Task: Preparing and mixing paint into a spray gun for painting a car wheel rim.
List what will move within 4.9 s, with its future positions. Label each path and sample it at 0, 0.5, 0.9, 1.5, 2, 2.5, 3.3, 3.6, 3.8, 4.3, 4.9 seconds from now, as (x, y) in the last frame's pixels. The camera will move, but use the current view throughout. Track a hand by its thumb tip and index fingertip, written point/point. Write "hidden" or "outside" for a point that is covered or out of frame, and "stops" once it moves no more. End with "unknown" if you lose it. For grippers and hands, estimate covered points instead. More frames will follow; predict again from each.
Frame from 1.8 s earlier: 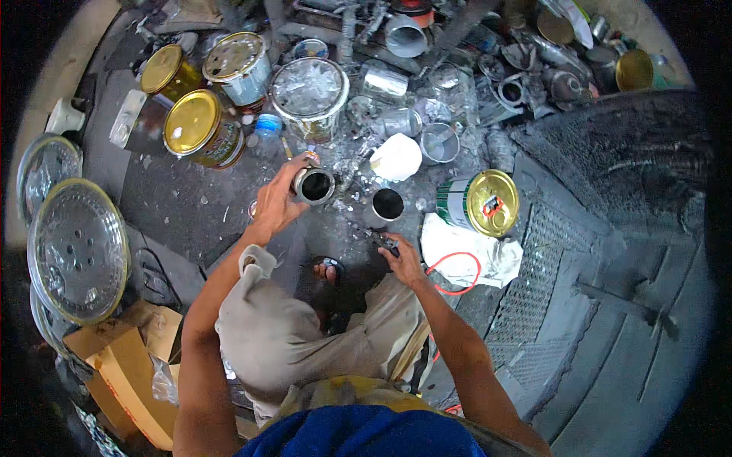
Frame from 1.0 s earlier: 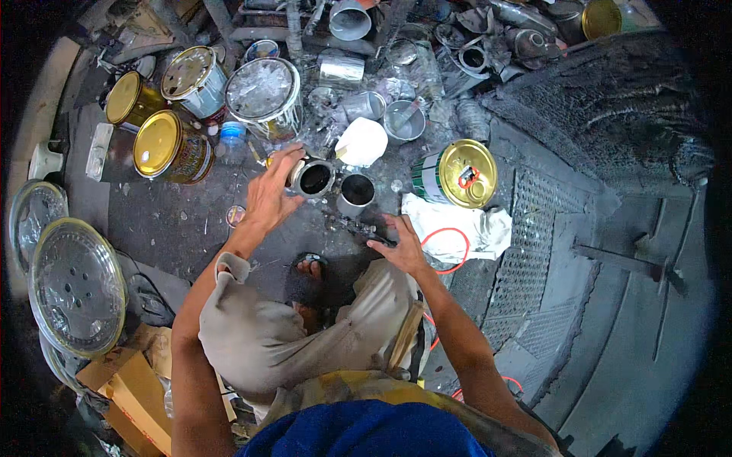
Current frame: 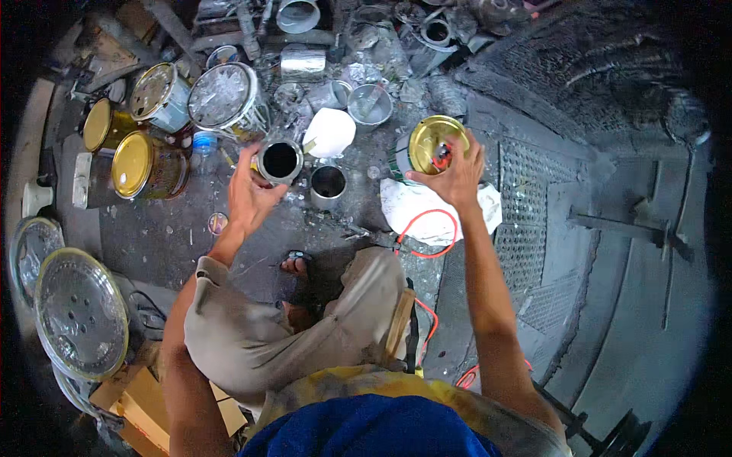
small can of black paint: (278, 162) (227, 192) (228, 190) (228, 190) (228, 190) (228, 190) (228, 190) (228, 190) (228, 190) (257, 186) (314, 195)
metal spray gun with cup and red hose: (327, 193) (327, 193) (327, 193) (335, 203) (337, 202) (341, 201) (330, 208) (277, 226) (253, 237) (233, 245) (201, 238)
green and white can with gold top: (432, 150) (418, 153) (396, 160) (380, 169) (385, 167) (392, 165) (385, 173) stops
left hand: (285, 184)/(262, 151) (246, 199)/(218, 191) (333, 218)/(334, 228) (352, 222)/(353, 230) (354, 224)/(355, 229) (353, 220)/(360, 221) (344, 226)/(349, 225) (303, 239)/(307, 235) (286, 248)/(294, 246) (267, 252)/(280, 251) (232, 247)/(245, 248)
right hand: (413, 176)/(448, 139) (415, 175)/(430, 131) (410, 202)/(387, 153) (388, 216)/(352, 175) (381, 217)/(347, 184) (382, 214)/(351, 182) (399, 205)/(395, 152) (321, 186)/(318, 151) (263, 198)/(254, 164) (269, 203)/(269, 163) (353, 235)/(358, 210)

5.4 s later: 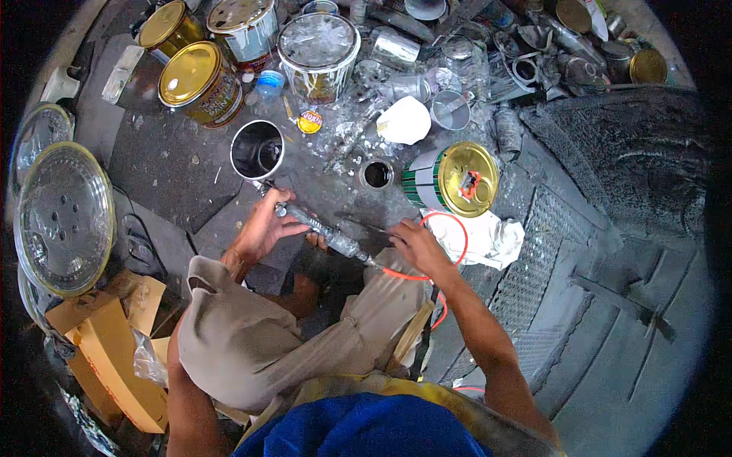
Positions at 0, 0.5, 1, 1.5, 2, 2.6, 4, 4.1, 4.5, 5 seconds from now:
metal spray gun with cup and red hose: (260, 162) (287, 171) (289, 173) (286, 176) (284, 170) (293, 126) (344, 191) (346, 189) (351, 188) (356, 199)
flat metal stirring stick: (368, 226) (392, 170) (387, 170) (382, 173) (382, 172) (385, 169) (429, 169) (431, 168) (449, 173) (405, 198)
left hand: (283, 188)/(292, 194) (304, 202)/(315, 204) (307, 203)/(315, 205) (305, 203)/(315, 206) (307, 192)/(317, 199) (276, 153)/(278, 165) (328, 211)/(325, 220) (330, 210)/(327, 219) (335, 208)/(329, 215) (338, 215)/(335, 207)
right hand: (397, 244)/(394, 232) (401, 177)/(404, 173) (394, 178)/(395, 172) (392, 176)/(392, 172) (391, 174)/(392, 170) (390, 172)/(392, 168) (457, 162)/(450, 163) (460, 162)/(453, 163) (492, 172)/(479, 168) (423, 205)/(421, 195)

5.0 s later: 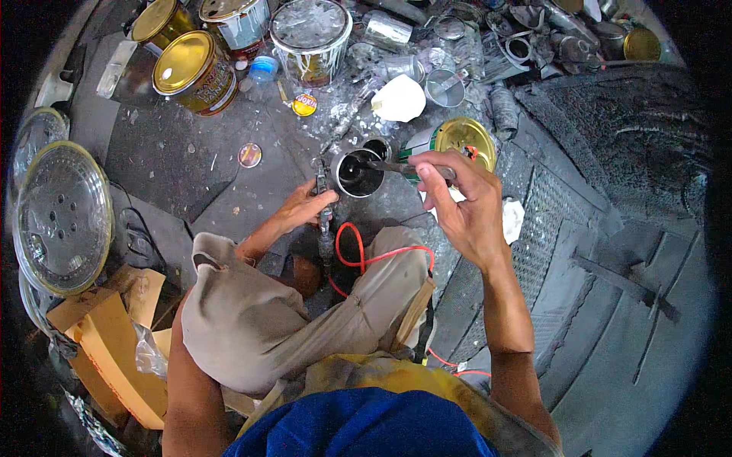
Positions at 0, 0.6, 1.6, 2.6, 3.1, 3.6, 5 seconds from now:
metal spray gun with cup and red hose: (353, 178) (359, 185) (345, 168) (341, 164) (345, 162) (349, 167) (340, 164)
flat metal stirring stick: (403, 168) (379, 202) (431, 168) (403, 152) (437, 143) (418, 160) (392, 150)
right hand: (421, 174)/(419, 164) (382, 211)/(380, 196) (449, 174)/(441, 170) (412, 145)/(410, 146) (480, 142)/(468, 139) (445, 162)/(437, 154) (399, 147)/(400, 145)

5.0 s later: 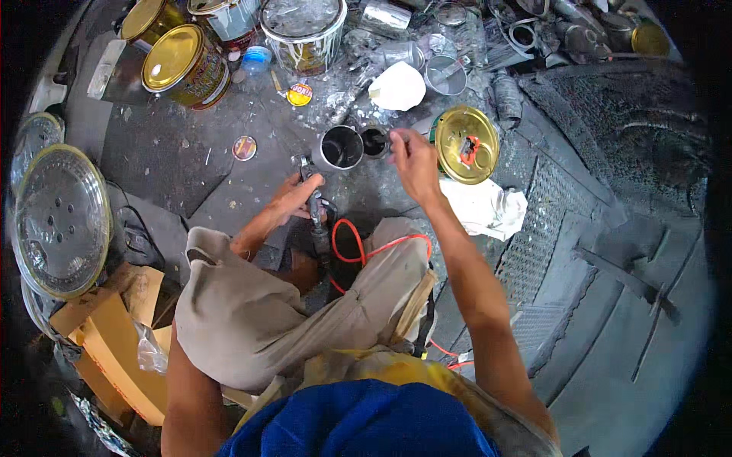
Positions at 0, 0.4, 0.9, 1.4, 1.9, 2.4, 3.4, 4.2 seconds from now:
metal spray gun with cup and red hose: (335, 154) (336, 152) (344, 151) (345, 152) (337, 152) (334, 144) (352, 172) (368, 191)
flat metal stirring stick: (388, 139) (415, 137) (434, 143) (424, 148) (388, 137) (443, 133) (379, 182) (400, 204)
left hand: (320, 178)/(315, 183) (323, 177)/(317, 182) (327, 174)/(321, 181) (329, 175)/(323, 181) (322, 175)/(316, 181) (323, 168)/(318, 175) (336, 190)/(334, 185) (346, 203)/(339, 197)
right hand: (395, 136)/(396, 134) (441, 134)/(432, 134) (481, 141)/(464, 135) (461, 147)/(446, 141) (395, 137)/(395, 134) (471, 132)/(458, 129) (384, 198)/(385, 185) (400, 216)/(400, 200)

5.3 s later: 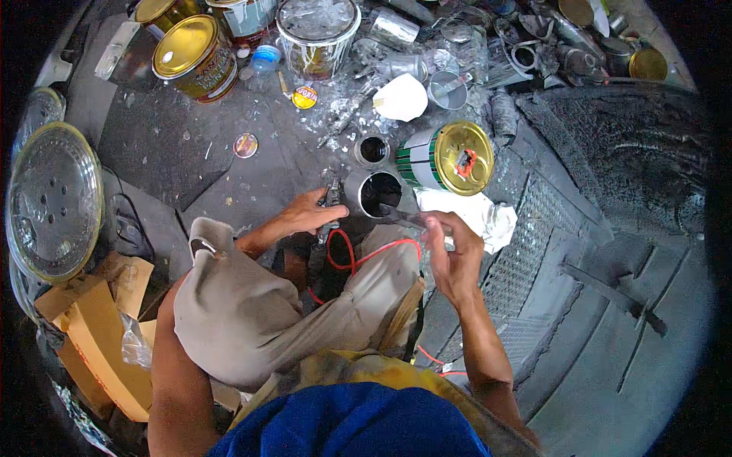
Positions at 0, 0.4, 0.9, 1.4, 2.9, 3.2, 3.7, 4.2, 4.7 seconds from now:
metal spray gun with cup and red hose: (369, 197) (369, 199) (365, 199) (362, 195) (334, 168) (343, 164) (344, 162) (353, 183) (361, 209)
flat metal stirring stick: (408, 217) (400, 206) (383, 216) (392, 200) (408, 159) (443, 163) (417, 169) (384, 204) (387, 217)
left hand: (345, 211)/(333, 203) (346, 213)/(333, 204) (341, 215)/(334, 209) (338, 211)/(330, 206) (318, 193)/(313, 198) (327, 187)/(316, 191) (327, 186)/(316, 189) (333, 202)/(328, 200) (340, 223)/(334, 214)
right hand: (423, 227)/(424, 216) (409, 219)/(409, 207) (386, 227)/(388, 213) (394, 219)/(395, 205) (431, 160)/(423, 160) (486, 168)/(470, 163) (455, 172)/(443, 168) (389, 210)/(389, 196) (386, 230)/(388, 215)

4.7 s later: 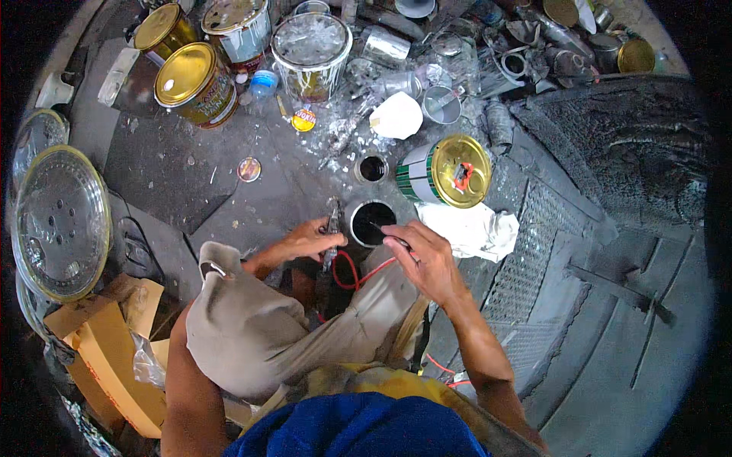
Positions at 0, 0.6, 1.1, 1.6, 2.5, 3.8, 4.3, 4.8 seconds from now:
metal spray gun with cup and red hose: (365, 226) (368, 231) (366, 229) (354, 207) (337, 204) (644, 334) (567, 380) (481, 418)
flat metal stirring stick: (389, 234) (382, 248) (384, 246) (425, 208) (389, 157) stops
left hand: (345, 241)/(339, 233) (346, 246)/(335, 235) (345, 244)/(339, 236) (335, 229)/(330, 230) (319, 226)/(316, 222) (539, 339)/(527, 320) (547, 395)/(545, 347) (465, 432)/(471, 396)
right hand: (389, 247)/(389, 233) (387, 261)/(387, 246) (388, 256)/(387, 243) (455, 210)/(440, 206) (389, 183)/(392, 183) (626, 317)/(627, 309) (541, 380)/(544, 373) (471, 420)/(465, 416)

